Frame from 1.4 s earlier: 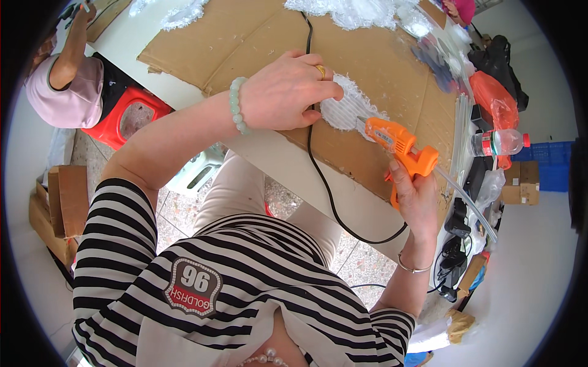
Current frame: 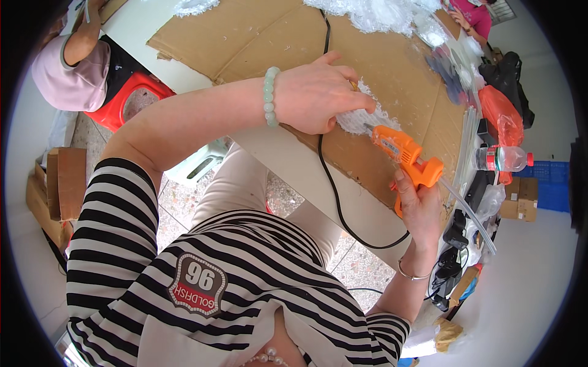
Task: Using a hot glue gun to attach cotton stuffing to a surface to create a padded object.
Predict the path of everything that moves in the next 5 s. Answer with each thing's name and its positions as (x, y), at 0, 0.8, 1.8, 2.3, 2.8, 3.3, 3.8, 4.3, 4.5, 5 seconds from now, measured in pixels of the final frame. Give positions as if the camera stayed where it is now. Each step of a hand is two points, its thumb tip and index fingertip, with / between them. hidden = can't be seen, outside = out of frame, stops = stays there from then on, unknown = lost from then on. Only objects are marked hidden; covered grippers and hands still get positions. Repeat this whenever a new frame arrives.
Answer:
orange hot glue gun: (409, 159) (405, 161) (397, 158) (389, 145) (396, 148) (433, 153) (422, 136) (422, 137) (420, 136) (418, 130)
left hand: (329, 111)/(366, 109) (330, 112)/(366, 110) (331, 112)/(364, 110) (331, 111)/(375, 101) (325, 102)/(375, 91) (341, 103)/(356, 89) (323, 104)/(334, 98) (339, 94)/(342, 92) (345, 87)/(347, 77) (342, 109)/(347, 105)
right hand: (398, 172)/(401, 165) (394, 177)/(400, 168) (387, 174)/(396, 166) (378, 163)/(386, 154) (387, 167)/(392, 160) (435, 162)/(416, 155) (430, 131)/(408, 126) (425, 132)/(407, 127) (423, 132)/(405, 125) (420, 131)/(401, 126)

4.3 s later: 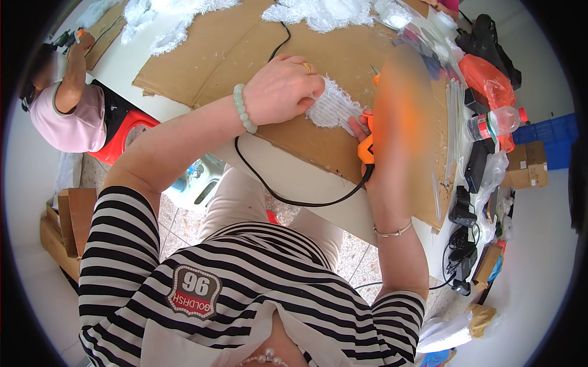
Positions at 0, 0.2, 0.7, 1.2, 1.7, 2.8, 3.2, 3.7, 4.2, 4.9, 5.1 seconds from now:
orange hot glue gun: (397, 117) (395, 117) (391, 111) (391, 111) (391, 111) (423, 119) (396, 155) (388, 145) (394, 146) (407, 160) (413, 160)
left hand: (307, 96)/(309, 93) (309, 88)/(309, 78) (313, 109)/(316, 105) (320, 121)/(326, 112) (318, 102)/(322, 97) (313, 95)/(326, 94) (315, 96)/(328, 94) stops
right hand: (398, 112)/(380, 111) (396, 113)/(378, 110) (393, 112)/(374, 112) (393, 110)/(373, 113) (392, 111)/(373, 113) (423, 125)/(405, 116) (386, 169)/(389, 155) (378, 158)/(384, 147) (384, 159)/(390, 154) (397, 170)/(401, 167) (404, 173)/(409, 167)

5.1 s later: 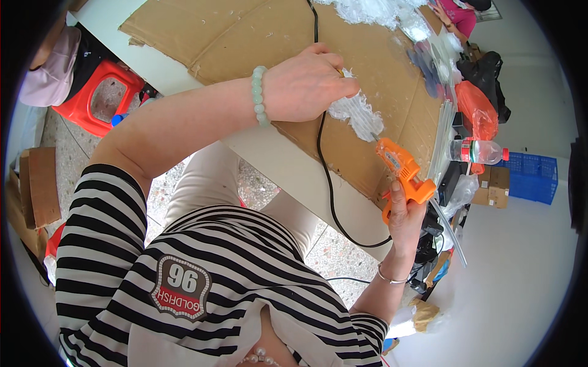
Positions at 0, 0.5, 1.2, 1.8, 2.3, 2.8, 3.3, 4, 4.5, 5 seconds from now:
orange hot glue gun: (404, 172) (406, 162) (406, 166) (400, 168) (405, 163) (406, 166) (424, 175) (423, 181) (427, 162) (431, 159)
white fluffy wing-shaped fabric piece: (355, 109) (355, 109) (355, 109) (355, 109) (355, 109) (355, 109) (357, 108) (371, 122) (367, 118) (365, 113)
left hand: (329, 90)/(347, 91) (328, 94)/(327, 99) unknown
right hand: (395, 182)/(398, 176) (396, 171)/(400, 165) (397, 175)/(399, 171) (392, 180)/(392, 180) (394, 174)/(395, 175) (397, 177)/(398, 177) (412, 186)/(414, 179) (419, 189)/(408, 178) (428, 165)/(409, 160) (432, 160)/(415, 154)

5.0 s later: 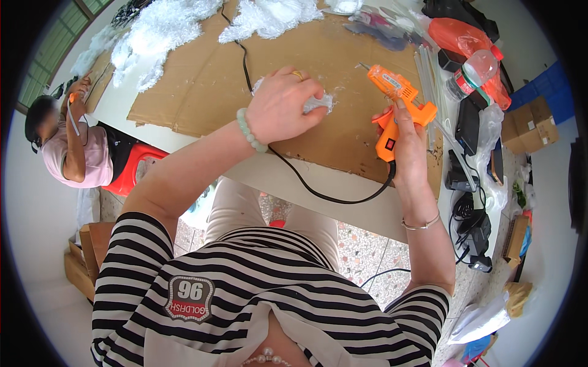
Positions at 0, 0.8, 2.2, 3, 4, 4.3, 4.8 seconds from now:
left hand: (310, 103)/(313, 99) (308, 101)/(313, 101) (299, 90)/(293, 86) (290, 103)/(292, 96) (299, 103)/(301, 100) (312, 95)/(308, 92) (311, 110)/(312, 94)
right hand: (399, 101)/(383, 107) (401, 108)/(387, 115) stops

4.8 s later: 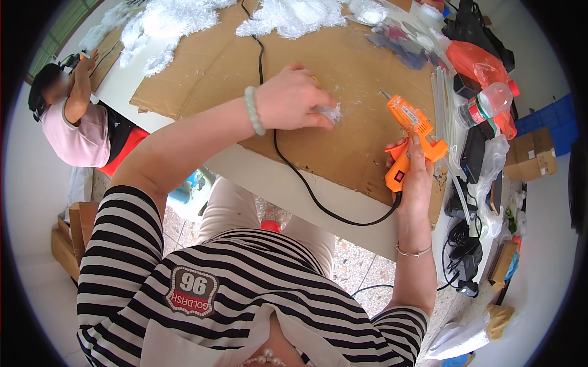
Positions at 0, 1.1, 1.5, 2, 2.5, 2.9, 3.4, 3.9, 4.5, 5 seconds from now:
orange hot glue gun: (414, 132) (419, 135) (416, 134) (416, 134) (417, 133) (392, 141) (370, 144) (367, 143) (385, 141) (408, 134)
white fluffy wing-shaped fabric piece: (316, 110) (303, 105) (305, 105) (304, 105) (307, 107) (323, 120) (325, 130) (326, 133) (326, 118) (321, 116)
left hand: (325, 120)/(328, 103) (293, 99)/(294, 75) (301, 81)/(308, 56) (286, 83)/(300, 65) (283, 93)/(305, 74) (299, 103)/(319, 92) (302, 110)/(326, 89) (306, 112)/(330, 92) (301, 99)/(316, 81) (305, 102)/(314, 81)
right hand: (415, 136)/(403, 134) (419, 136)/(406, 137) (418, 134)/(404, 136) (415, 136)/(403, 135) (416, 136)/(404, 137) (391, 152)/(382, 140) (364, 160)/(358, 150) (359, 160)/(356, 157) (374, 158)/(370, 150) (407, 145)/(397, 136)

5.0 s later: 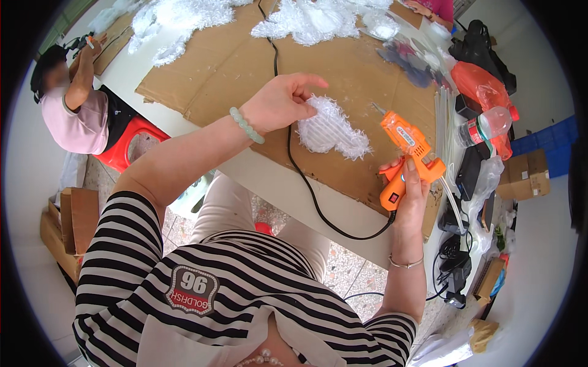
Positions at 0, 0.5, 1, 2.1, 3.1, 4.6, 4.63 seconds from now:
white fluffy wing-shaped fabric piece: (331, 128) (273, 77) (212, 44) (173, 48) stops
left hand: (315, 111)/(325, 91) (248, 60)/(259, 59) (171, 21)/(196, 34) (218, 61)/(222, 53) (243, 19)/(243, 42) (309, 19)/(317, 15) (313, 16)/(319, 11)

